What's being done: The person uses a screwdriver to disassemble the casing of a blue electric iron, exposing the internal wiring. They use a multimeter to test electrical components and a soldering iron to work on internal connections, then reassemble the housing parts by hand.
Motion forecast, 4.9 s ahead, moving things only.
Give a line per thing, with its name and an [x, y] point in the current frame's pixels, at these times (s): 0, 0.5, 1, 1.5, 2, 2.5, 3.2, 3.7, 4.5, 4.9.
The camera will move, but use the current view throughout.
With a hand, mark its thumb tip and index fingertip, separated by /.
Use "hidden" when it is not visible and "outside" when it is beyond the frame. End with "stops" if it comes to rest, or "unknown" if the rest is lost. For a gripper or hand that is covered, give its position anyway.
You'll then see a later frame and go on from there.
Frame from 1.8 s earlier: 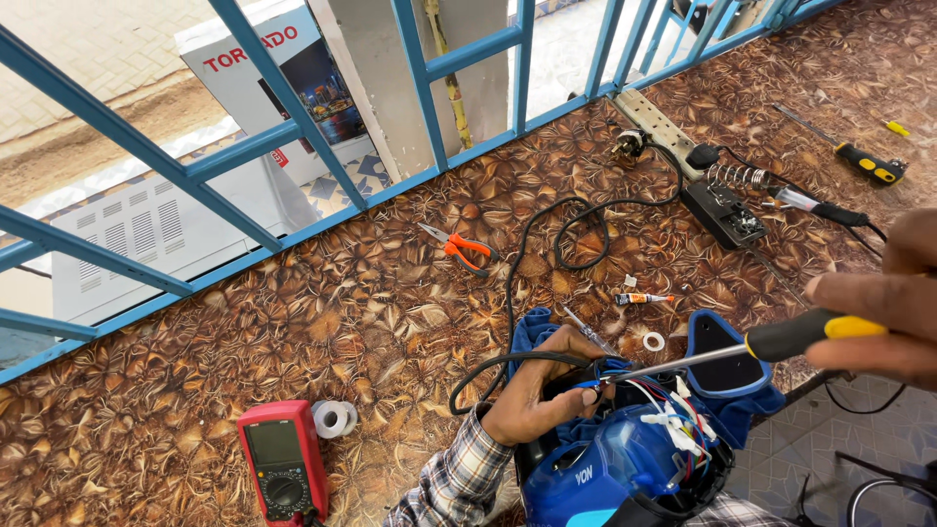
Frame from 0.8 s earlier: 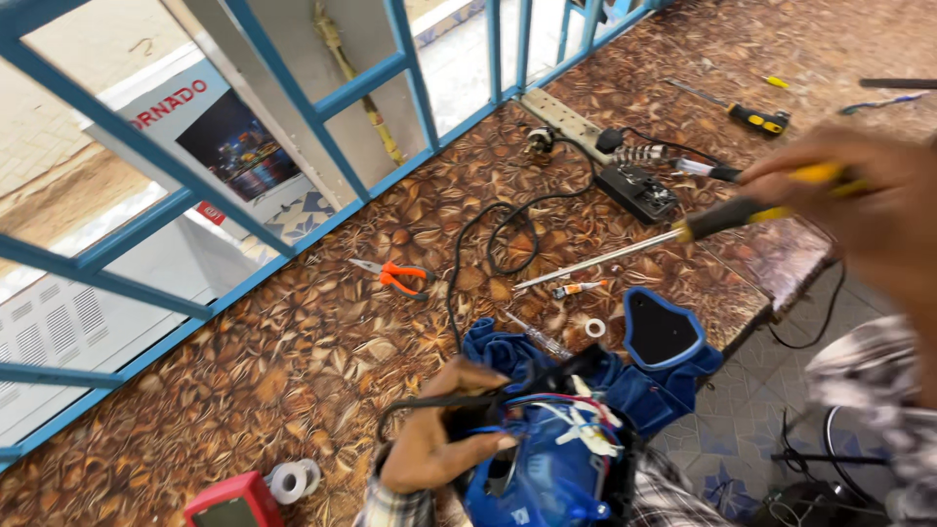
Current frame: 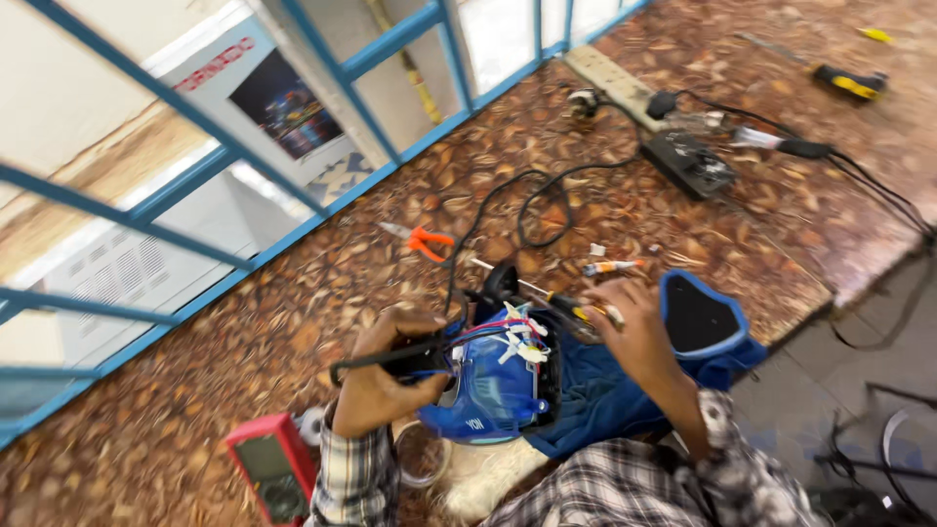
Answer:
blue electric iron: [490, 388] [492, 449] [500, 430] [507, 411] [504, 376] [500, 380] [510, 382] [514, 380] [499, 377] [504, 377]
black plastic iron housing frame: [501, 288] [495, 334] [545, 315] [642, 309] [653, 322] [625, 331] [633, 369] [613, 349] [597, 324] [617, 322]
black iron power cord: [451, 278] [439, 308] [439, 288] [442, 292] [445, 285] [448, 292] [455, 298] [463, 299] [449, 309] [447, 307]
left hand: [451, 376]/[440, 329] [455, 449]/[451, 402] [463, 436]/[459, 392] [512, 401]/[516, 361] [533, 399]/[538, 369] [542, 388]/[538, 369] [414, 339]/[451, 360] [412, 351]/[445, 382] [543, 395]/[537, 374] [542, 385]/[537, 374]
right hand: [579, 315]/[581, 298] [504, 334]/[489, 292] [567, 292]/[552, 265] [671, 275]/[656, 249] [675, 309]/[658, 279] [677, 366]/[650, 362] [687, 375]/[672, 404] [618, 346]/[604, 326] [579, 370]/[560, 359] [574, 381]/[559, 362]

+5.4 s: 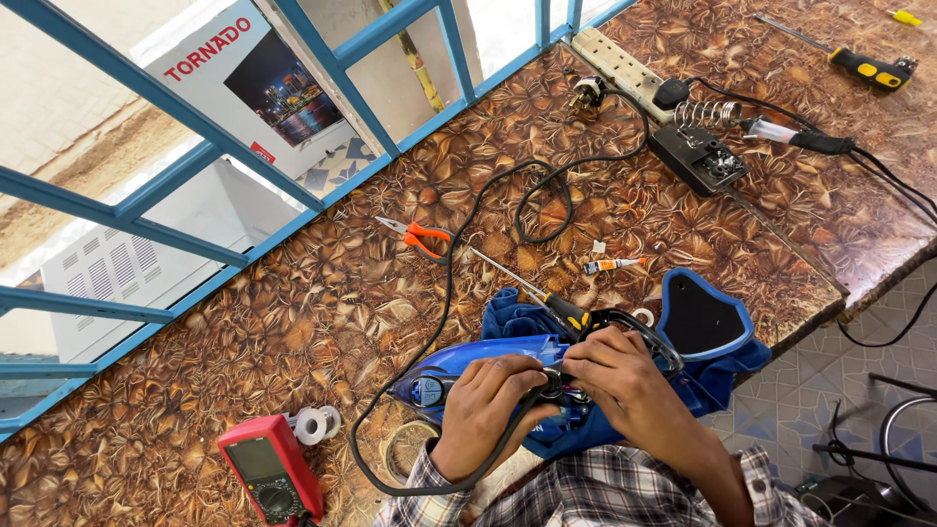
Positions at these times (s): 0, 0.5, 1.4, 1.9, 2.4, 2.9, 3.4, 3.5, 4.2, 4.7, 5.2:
black plastic iron housing frame: [637, 337] [613, 333] [633, 342] [624, 334] [622, 351] [622, 361] [616, 358] [617, 361] hidden hidden hidden
black iron power cord: [447, 307] [448, 304] [449, 299] [448, 296] [444, 299] [440, 302] [434, 297] [435, 299] [441, 291] [438, 292] [442, 286]
left hand: [561, 411]/[542, 381] [552, 400]/[552, 374] [548, 391]/[547, 381] [548, 397]/[554, 369] [539, 396]/[541, 377] [540, 406]/[545, 384] [542, 416]/[539, 379] [544, 416]/[540, 378] [553, 414]/[536, 385] [546, 405]/[521, 382] [558, 408]/[522, 389]
right hand: [573, 381]/[558, 371] [572, 383]/[578, 367] [569, 384]/[564, 357] [573, 388]/[564, 370] [564, 397]/[559, 389] [560, 396]/[558, 390] [553, 396]/[553, 390] [553, 398]/[552, 390] [559, 400]/[558, 400] [560, 397]/[556, 395] [557, 388]/[554, 386]

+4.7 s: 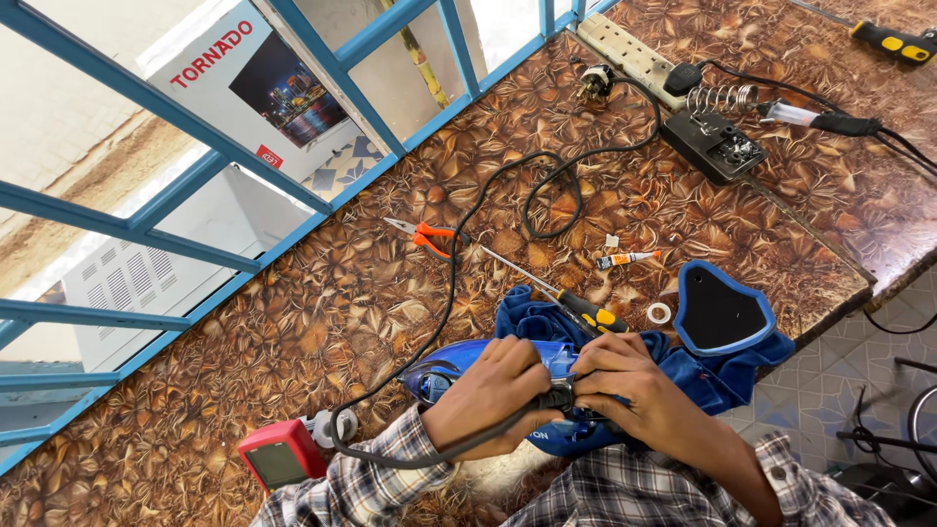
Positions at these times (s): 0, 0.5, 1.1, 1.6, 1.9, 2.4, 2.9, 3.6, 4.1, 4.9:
blue electric iron: [512, 384] [514, 374] [528, 386] [545, 394] [546, 395] [576, 456] [615, 492] [585, 493] [577, 486] [544, 495]
black plastic iron housing frame: hidden hidden hidden [625, 402] [618, 408] [646, 399] [732, 411] [708, 392] [682, 418] [649, 421]
black iron power cord: [449, 303] [454, 295] [456, 303] [466, 309] [467, 312] [480, 332] [453, 356] [427, 359] [418, 359] [395, 370]
left hand: [565, 417]/[538, 392] [576, 418]/[539, 398] [567, 408]/[540, 395] [577, 442]/[563, 378] [563, 423]/[550, 361] [578, 424]/[546, 367] [607, 426]/[572, 368] [577, 430]/[544, 366] [568, 421]/[540, 366] [529, 443]/[528, 351]
right hand: [578, 405]/[573, 402] [575, 396]/[572, 393] [584, 397]/[579, 382] [613, 430]/[600, 352] [605, 432]/[600, 359] [647, 437]/[614, 344] [672, 391]/[612, 340] [637, 385]/[585, 339] [605, 384]/[561, 348] [572, 379]/[543, 333]

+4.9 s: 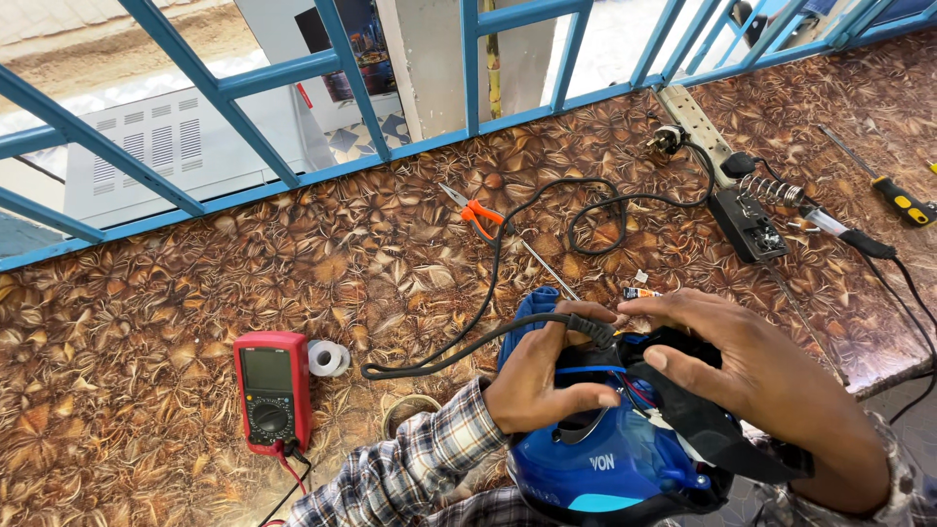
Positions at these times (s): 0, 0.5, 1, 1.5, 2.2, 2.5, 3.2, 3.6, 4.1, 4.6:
blue electric iron: [608, 444] [603, 451] [611, 461] [611, 453] [606, 448] [603, 449] [609, 461] [620, 468] [644, 474] [632, 463]
black plastic iron housing frame: [710, 410] [707, 404] [715, 412] [709, 403] [695, 401] [688, 407] [706, 411] [727, 408] [771, 420] [759, 413]
black iron power cord: [489, 297] [484, 299] [483, 306] [488, 305] [485, 307] [484, 306] [485, 308] [495, 306] [522, 300] [527, 292]
left hand: [617, 390]/[616, 320] [607, 380]/[604, 335] [630, 396]/[621, 350] [625, 396]/[620, 342] [597, 378]/[603, 330] [596, 379]/[598, 335] [602, 395]/[608, 345] [613, 408]/[615, 364] [631, 408]/[628, 362] [620, 391]/[610, 348]
right hand: [651, 355]/[619, 315] [649, 345]/[606, 330] [660, 355]/[613, 339] [659, 349]/[617, 340] [644, 333]/[611, 333] [639, 335]/[611, 334] [672, 350]/[627, 342] [713, 363]/[672, 351] [767, 344]/[722, 340] [815, 394]/[741, 323]

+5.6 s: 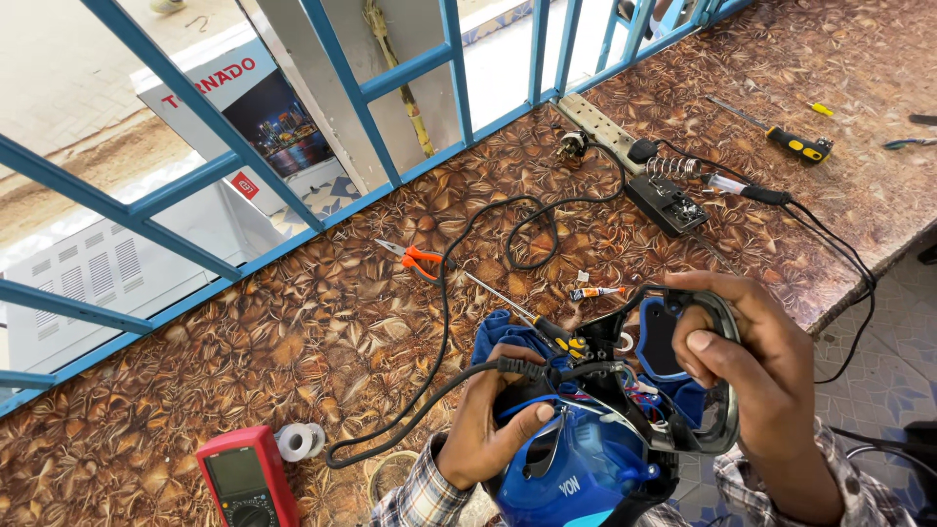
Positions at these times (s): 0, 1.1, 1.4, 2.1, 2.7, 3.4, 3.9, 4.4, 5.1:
blue electric iron: [578, 461] [593, 478] [592, 478] [603, 489] [573, 472] [560, 469] [547, 479] [558, 479] [535, 498]
black plastic iron housing frame: [666, 366] [670, 370] [670, 375] [636, 349] [641, 362] [652, 405] [593, 439] [639, 366] [560, 419]
black iron power cord: [445, 322] [455, 325] [466, 325] [482, 323] [472, 323] [462, 320] [471, 316] [480, 318] [471, 315]
left hand: [550, 404]/[543, 365] [543, 396]/[575, 377] [572, 413]/[580, 380] [611, 463]/[624, 401] [577, 436]/[568, 384] [559, 433]/[551, 383] [550, 434]/[551, 386] [542, 441]/[546, 387] [517, 463]/[509, 402]
right hand: [699, 336]/[671, 283] [694, 318]/[643, 292] [705, 340]/[670, 309] [667, 313]/[637, 287] [680, 449]/[699, 343] [680, 473]/[665, 445] outside/[620, 478] [699, 446]/[655, 418] [606, 448]/[640, 464]

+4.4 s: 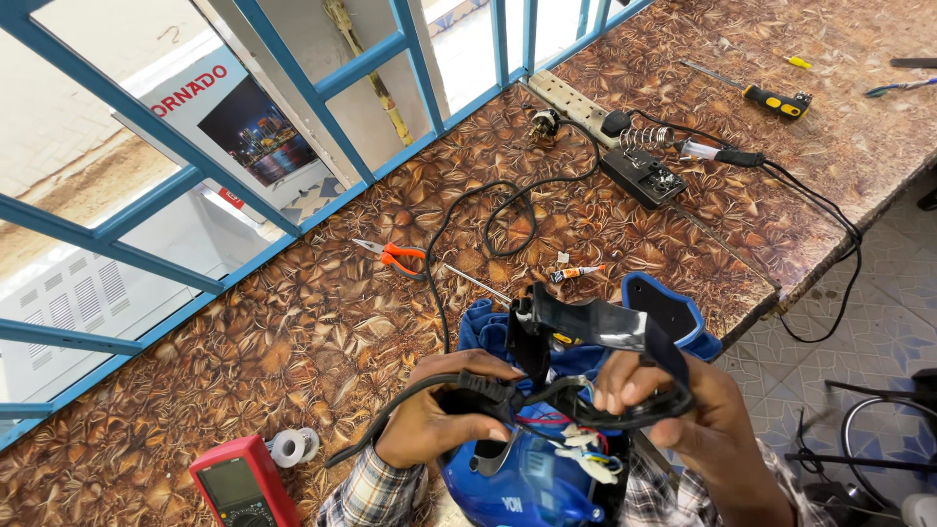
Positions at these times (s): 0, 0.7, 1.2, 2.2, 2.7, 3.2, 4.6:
blue electric iron: [530, 471] [508, 492] [483, 489] [483, 486] [484, 491] [493, 491] [503, 483]
black plastic iron housing frame: [600, 351] [529, 411] [543, 406] [632, 381] [623, 390] [671, 409] [635, 419]
black iron power cord: [442, 315] [434, 313] [411, 320] [424, 326] [420, 327] [433, 321] [443, 314]
left hand: [510, 435]/[517, 378] [488, 459]/[480, 397] [467, 412]/[472, 391] [486, 491]/[507, 396] [499, 467]/[505, 385] [488, 468]/[496, 384] [490, 463]/[513, 408]
right hand: [660, 430]/[620, 403] [573, 438]/[612, 449] [588, 426]/[623, 446] [610, 409]/[640, 428] [581, 430]/[597, 447] [631, 467]/[647, 470] [646, 383]/[678, 348]

